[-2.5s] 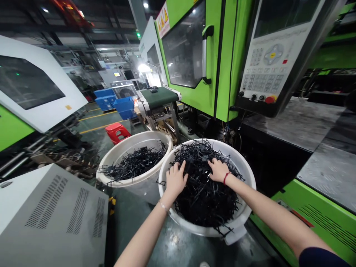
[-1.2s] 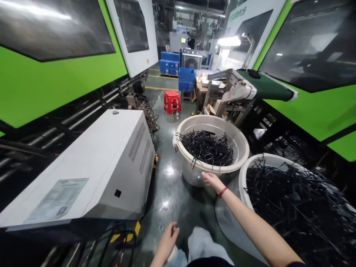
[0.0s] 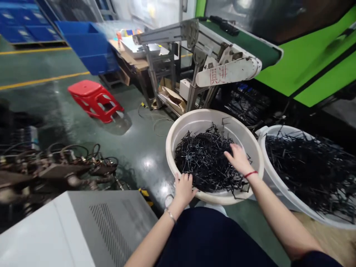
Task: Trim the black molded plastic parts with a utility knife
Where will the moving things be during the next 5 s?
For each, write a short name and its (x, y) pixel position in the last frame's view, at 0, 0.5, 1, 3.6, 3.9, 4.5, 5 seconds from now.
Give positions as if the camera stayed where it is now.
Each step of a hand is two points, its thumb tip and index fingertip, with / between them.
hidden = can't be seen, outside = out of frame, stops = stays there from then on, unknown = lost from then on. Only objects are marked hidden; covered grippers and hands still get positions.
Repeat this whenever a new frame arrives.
bunch of black plastic scraps: (209, 162) (211, 158) (209, 158) (202, 144) stops
left hand: (197, 187)/(193, 175) (200, 187)/(200, 177) (145, 137)/(149, 140) unknown
right hand: (222, 149)/(224, 145) (203, 172)/(205, 175) (202, 131)/(205, 133) (210, 137)/(215, 139) (197, 127)/(202, 129) (131, 101)/(134, 105) (122, 83)/(129, 93)

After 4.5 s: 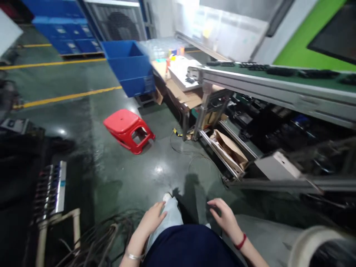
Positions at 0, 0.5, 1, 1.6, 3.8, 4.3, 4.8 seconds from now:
cream and black utility knife: hidden hidden (179, 81) (179, 81) (173, 81) (189, 55) (200, 53)
left hand: (164, 211)/(166, 205) (142, 157)/(140, 149) (166, 98)/(168, 95) (143, 64)/(145, 70) (170, 65)/(173, 67) unknown
right hand: (208, 205)/(208, 204) (185, 153)/(187, 160) (160, 90)/(155, 91) (158, 71)/(158, 73) (175, 73)/(176, 75) (188, 45)/(189, 47) (196, 44)/(197, 46)

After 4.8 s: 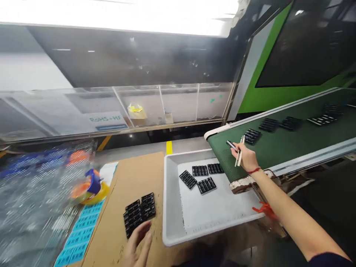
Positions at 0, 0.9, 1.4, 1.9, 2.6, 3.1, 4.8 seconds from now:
cream and black utility knife: (240, 151) (211, 230) (226, 214) (229, 244) (231, 248) (232, 247) (232, 237)
black molded plastic part: (233, 147) outside (177, 251) outside outside outside hidden
right hand: (228, 147)/(230, 148) (184, 231)/(199, 225) (214, 207)/(204, 198) (200, 241)/(200, 242) (200, 245)/(200, 254) (203, 246)/(203, 252) (198, 257)/(205, 265)

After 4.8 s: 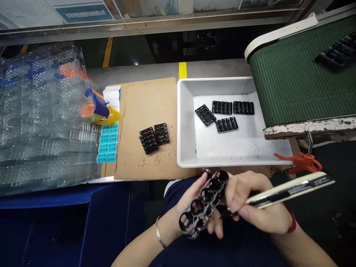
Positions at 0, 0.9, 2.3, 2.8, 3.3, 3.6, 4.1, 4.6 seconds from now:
cream and black utility knife: (281, 193) (286, 233) (239, 187) (151, 156) (149, 156) (151, 154) (167, 145) (158, 150)
black molded plastic part: hidden (206, 206) (177, 190) (128, 161) (129, 148) (132, 139) stops
black molded plastic part: (147, 137) (147, 137) (147, 137) (138, 139) (145, 139) (143, 137) (143, 140) (141, 141)
black molded plastic part: (150, 148) (150, 148) (150, 148) (150, 148) (150, 148) (151, 144) (154, 140) (149, 141)
black molded plastic part: (161, 133) (161, 133) (161, 133) (161, 133) (161, 133) (161, 133) (161, 137) (153, 137)
right hand: (232, 208)/(242, 219) (229, 204)/(236, 215) (206, 175)/(200, 180) (144, 152)/(146, 148) (145, 152)/(147, 147) (142, 150)/(148, 146) (164, 136)/(168, 135) (152, 142)/(156, 141)

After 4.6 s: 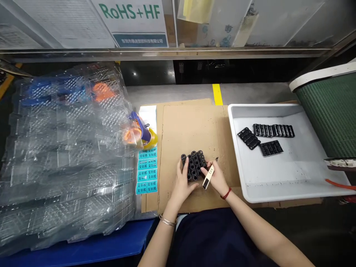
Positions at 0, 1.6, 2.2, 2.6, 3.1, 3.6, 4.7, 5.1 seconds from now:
cream and black utility knife: (209, 176) (313, 172) outside outside outside outside outside outside
black molded plastic part: (186, 165) (194, 133) stops
black molded plastic part: (271, 148) (277, 153) (309, 235) (329, 251) (313, 229) (318, 262) outside outside
black molded plastic part: (191, 166) (199, 133) stops
black molded plastic part: (196, 165) (204, 132) stops
black molded plastic part: (202, 162) (209, 131) stops
left hand: (197, 182)/(187, 157) (269, 206)/(272, 192) outside/(342, 214) outside outside/(336, 205) (326, 230)/(331, 233) (335, 242)/(339, 240) (353, 243)/(331, 231)
right hand: (201, 167)/(203, 164) (295, 160)/(294, 163) outside outside outside outside outside outside

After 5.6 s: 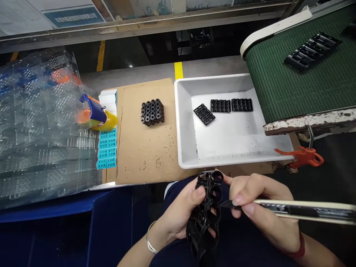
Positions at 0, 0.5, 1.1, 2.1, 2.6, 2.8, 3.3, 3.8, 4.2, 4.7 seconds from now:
cream and black utility knife: (289, 210) (278, 184) (294, 226) (273, 228) (274, 206) (246, 226) (243, 210) (251, 209) (250, 211) (255, 212)
black molded plastic part: (205, 215) (201, 210) (196, 205) (195, 206) (186, 193) (184, 190) (185, 185) (185, 182) (186, 182) (187, 183)
right hand: (243, 200)/(240, 213) (239, 200)/(239, 207) (228, 202)/(230, 213) (219, 206)/(224, 218) (220, 180)/(209, 185) (211, 207)/(199, 207) (206, 191)/(198, 192) (213, 192)/(213, 198) (213, 194)/(214, 200) (214, 193)/(215, 200)

